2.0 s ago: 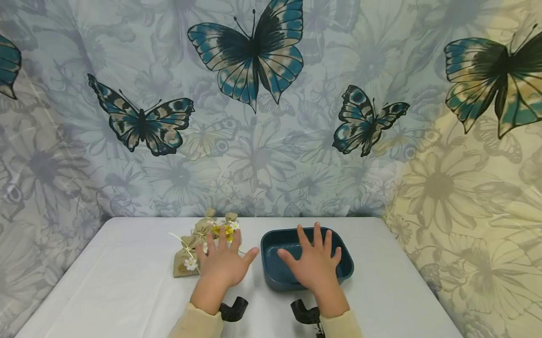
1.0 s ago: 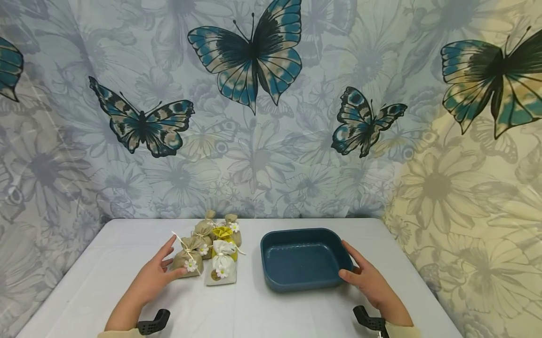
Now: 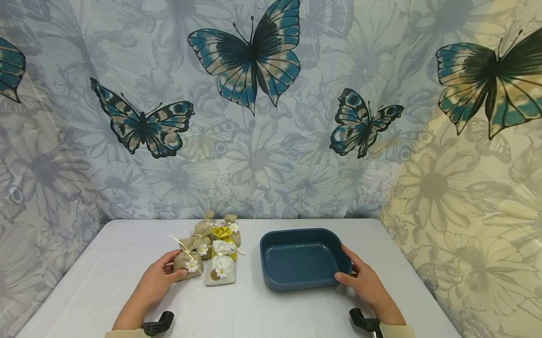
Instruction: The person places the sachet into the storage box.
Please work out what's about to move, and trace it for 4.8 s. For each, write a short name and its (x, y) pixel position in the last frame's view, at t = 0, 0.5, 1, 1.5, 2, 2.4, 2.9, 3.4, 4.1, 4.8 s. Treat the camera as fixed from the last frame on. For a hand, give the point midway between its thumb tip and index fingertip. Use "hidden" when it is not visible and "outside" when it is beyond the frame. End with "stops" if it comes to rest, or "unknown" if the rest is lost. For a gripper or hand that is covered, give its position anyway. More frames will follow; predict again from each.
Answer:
beige sachet with white flower: (188, 264) (189, 268) (187, 268) (182, 264) (194, 251) (213, 239) (252, 230) (297, 235) (317, 246) (323, 243)
left hand: (192, 261) (194, 263) (194, 264) (188, 257) (198, 246) (221, 232) (258, 227) (302, 233) (322, 242) (327, 241)

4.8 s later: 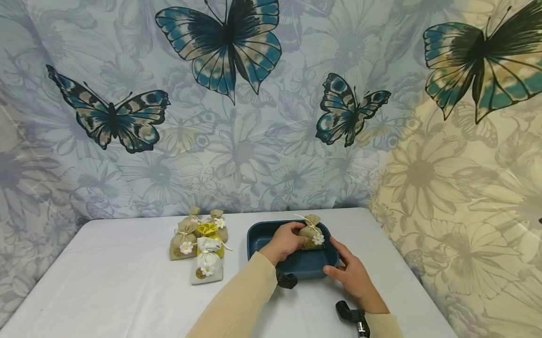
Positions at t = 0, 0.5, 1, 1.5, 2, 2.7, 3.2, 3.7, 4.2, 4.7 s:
left hand: (316, 234) (318, 228) (319, 229) (268, 244) (215, 251) (202, 254) (202, 257) (205, 260) (208, 263) (209, 270)

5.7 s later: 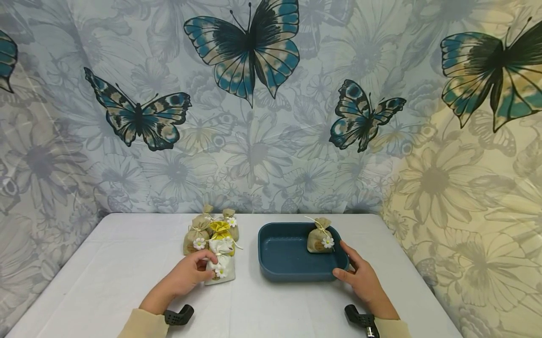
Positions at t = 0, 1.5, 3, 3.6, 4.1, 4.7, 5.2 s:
white sachet with white flower: (221, 265) (222, 266) (278, 232) (298, 237) (297, 241) (298, 238) (301, 238)
left hand: (223, 269) (226, 267) (284, 230) (304, 239) (299, 242) (301, 239) (306, 239)

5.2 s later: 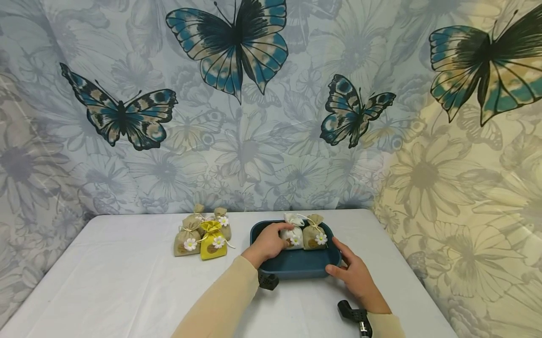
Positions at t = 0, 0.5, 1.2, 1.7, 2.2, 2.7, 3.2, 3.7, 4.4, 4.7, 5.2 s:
yellow sachet with white flower: (213, 242) (213, 242) (213, 242) (213, 242) (213, 242) (213, 242) (213, 242) (213, 242) (213, 247) (214, 249) (214, 254)
left hand: (299, 237) (301, 237) (288, 230) (267, 230) (241, 231) (218, 233) (211, 234) (213, 239) (221, 254) (222, 250) (224, 254)

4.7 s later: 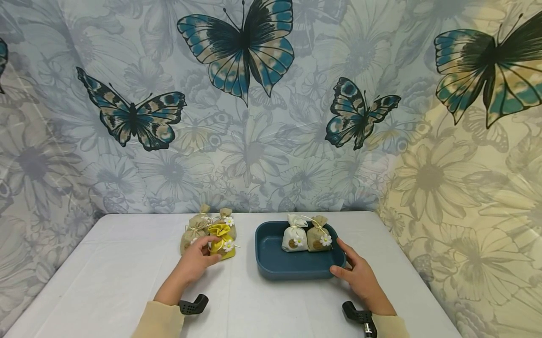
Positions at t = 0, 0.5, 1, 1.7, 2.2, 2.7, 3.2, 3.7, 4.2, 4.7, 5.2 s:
yellow sachet with white flower: (223, 244) (223, 248) (225, 251) (225, 255) (226, 253) (230, 247) (256, 232) (272, 233) (277, 236) (274, 239) (272, 238)
left hand: (228, 249) (230, 254) (230, 256) (229, 258) (229, 256) (233, 250) (258, 234) (275, 235) (282, 237) (282, 241) (278, 240)

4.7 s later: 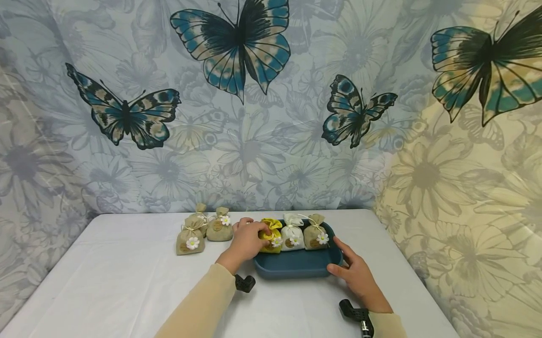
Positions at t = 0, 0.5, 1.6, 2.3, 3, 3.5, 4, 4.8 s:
left hand: (279, 240) (275, 239) (260, 235) (226, 230) (173, 224) (189, 234) (197, 243) (196, 249)

